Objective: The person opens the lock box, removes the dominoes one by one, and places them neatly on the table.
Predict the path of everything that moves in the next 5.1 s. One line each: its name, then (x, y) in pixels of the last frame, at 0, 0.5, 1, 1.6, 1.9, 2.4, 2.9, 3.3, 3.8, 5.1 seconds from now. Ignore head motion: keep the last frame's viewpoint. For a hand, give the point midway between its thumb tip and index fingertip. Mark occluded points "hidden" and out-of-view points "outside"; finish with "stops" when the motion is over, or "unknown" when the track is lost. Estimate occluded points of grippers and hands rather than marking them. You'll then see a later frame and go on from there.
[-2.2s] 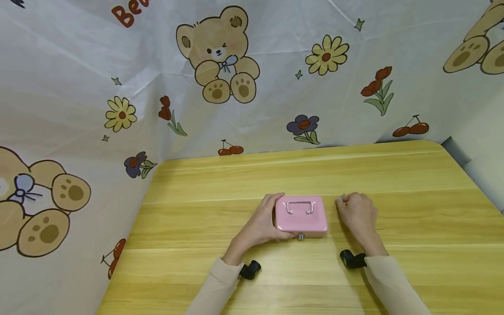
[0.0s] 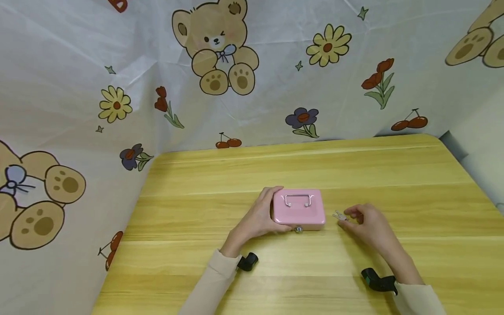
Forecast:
pink metal lock box: (298, 209) (298, 208) (298, 209) (299, 209) (300, 204) (299, 199) stops
bunch of small silver keys: (341, 216) (344, 215) (343, 214) (343, 213) (336, 218) (316, 220) (309, 216) (307, 215) (303, 215) (300, 219)
left hand: (291, 208) (290, 208) (290, 208) (288, 207) (285, 200) (282, 193) (281, 190) unknown
right hand: (348, 219) (350, 220) (351, 219) (348, 216) (341, 223) (318, 223) (311, 219) (310, 218) (306, 217) (299, 217)

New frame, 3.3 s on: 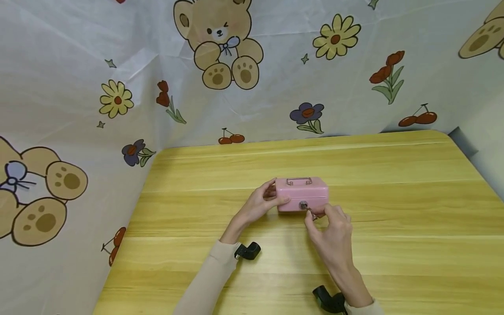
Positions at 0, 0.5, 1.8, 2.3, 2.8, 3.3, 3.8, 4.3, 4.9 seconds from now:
pink metal lock box: (302, 195) (302, 195) (303, 196) (302, 196) (303, 206) stops
bunch of small silver keys: (313, 214) (308, 213) (305, 217) (304, 218) (304, 243) stops
right hand: (315, 216) (311, 215) (304, 215) (304, 217) (319, 235) (336, 209) (325, 208) (325, 208) (327, 180)

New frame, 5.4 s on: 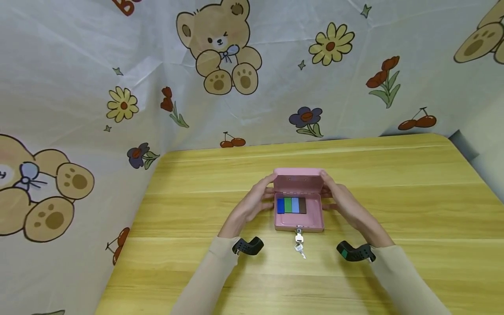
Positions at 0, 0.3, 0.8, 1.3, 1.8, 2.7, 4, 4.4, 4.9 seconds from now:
brown domino: (302, 206) (302, 206) (302, 206) (302, 206) (300, 202) hidden (348, 203) stops
left hand: (281, 177) (283, 192) (285, 201) stops
right hand: (323, 177) (339, 177) (317, 190) (307, 187) (305, 192) (300, 202) (355, 200) (355, 199) (350, 187)

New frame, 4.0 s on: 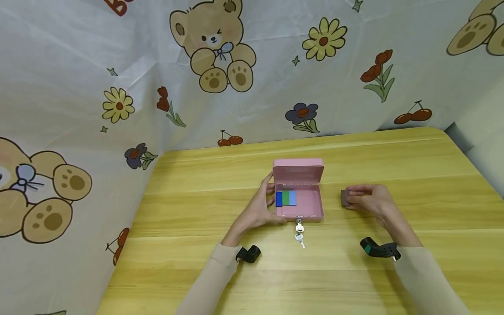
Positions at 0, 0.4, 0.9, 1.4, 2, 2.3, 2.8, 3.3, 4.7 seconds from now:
light blue domino: (293, 198) (293, 198) (293, 198) (293, 198) (291, 198) (290, 199) (291, 199) (290, 199) (351, 198)
right hand: (352, 195) (352, 194) (346, 182) (302, 196) (298, 197) (297, 198) (297, 198) (296, 196) (360, 197)

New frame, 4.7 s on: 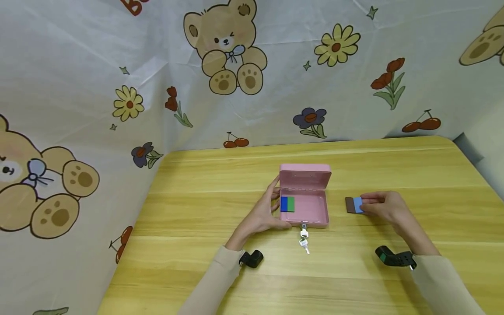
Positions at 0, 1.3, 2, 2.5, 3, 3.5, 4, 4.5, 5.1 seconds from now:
green domino: (291, 204) (291, 204) (289, 205) (297, 204) (331, 205) (363, 205) stops
right hand: (367, 203) (302, 198) (295, 203) (306, 200) unknown

